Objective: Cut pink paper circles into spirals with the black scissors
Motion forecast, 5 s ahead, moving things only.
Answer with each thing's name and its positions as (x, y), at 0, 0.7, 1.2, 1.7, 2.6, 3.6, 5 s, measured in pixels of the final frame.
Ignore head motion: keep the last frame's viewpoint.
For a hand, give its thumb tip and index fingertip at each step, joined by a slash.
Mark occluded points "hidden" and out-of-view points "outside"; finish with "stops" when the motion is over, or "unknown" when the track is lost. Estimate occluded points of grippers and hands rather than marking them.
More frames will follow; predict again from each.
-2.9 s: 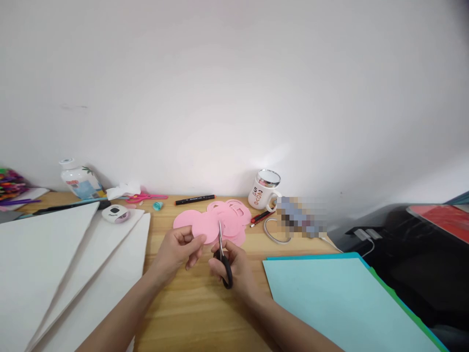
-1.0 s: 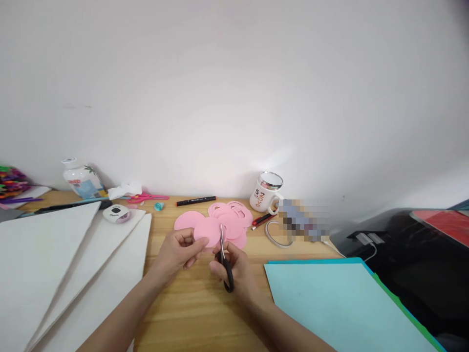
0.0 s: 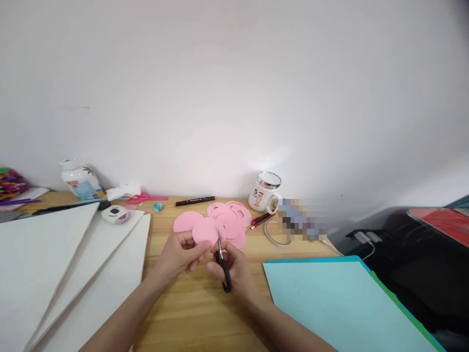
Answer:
right hand: (206, 267)/(213, 256) (201, 275)/(211, 257) (204, 272)/(211, 257) stops

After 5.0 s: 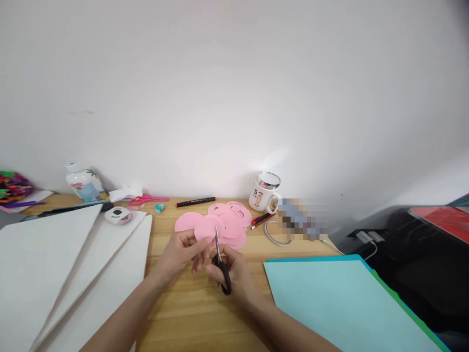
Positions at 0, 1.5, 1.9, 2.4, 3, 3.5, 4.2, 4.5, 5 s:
left hand: (211, 238)/(205, 254) (217, 245)/(209, 263) (217, 246)/(209, 265) (213, 242)/(207, 258) (208, 236)/(201, 253) (209, 237)/(202, 254) (213, 242)/(205, 258) (210, 239)/(201, 257) (208, 236)/(200, 255)

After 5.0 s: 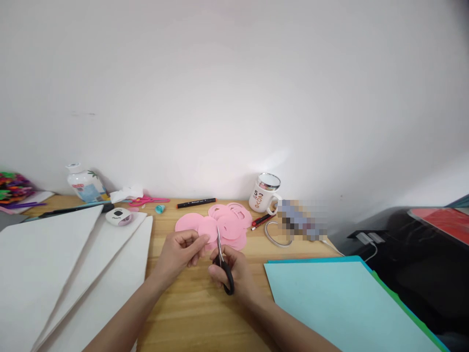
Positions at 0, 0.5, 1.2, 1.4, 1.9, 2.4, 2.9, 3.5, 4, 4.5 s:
left hand: (209, 237)/(201, 256) (215, 242)/(206, 264) (215, 242)/(208, 261) (212, 240)/(206, 260) (214, 242)/(207, 262) (214, 243)/(210, 260) (210, 239)/(203, 257) stops

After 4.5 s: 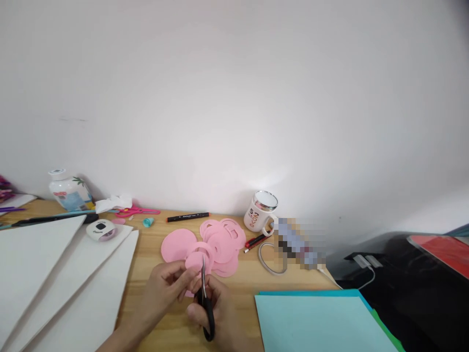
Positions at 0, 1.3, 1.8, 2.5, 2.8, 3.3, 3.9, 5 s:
black scissors: (206, 303) (216, 277) (210, 284) (245, 260) (239, 275) outside (198, 327) (235, 269)
pink paper circle (spiral): (199, 260) (191, 285) (194, 282) (222, 248) (218, 255) (224, 249) stops
pink paper circle: (179, 245) (179, 245) (179, 245) (179, 245) (179, 248) (180, 247) (180, 247) (206, 255)
left hand: (198, 267)/(190, 292) (188, 288)/(182, 295) (190, 276)/(181, 278) (185, 265)/(183, 256) (178, 263)/(178, 261) (181, 263)/(178, 262) (181, 259)/(178, 264) (195, 262)/(192, 264)
right hand: (185, 315)/(195, 297) (206, 276)/(213, 267) (206, 288)/(207, 275) (232, 256)/(240, 250) (222, 275)/(226, 263) outside outside (213, 271)/(222, 257)

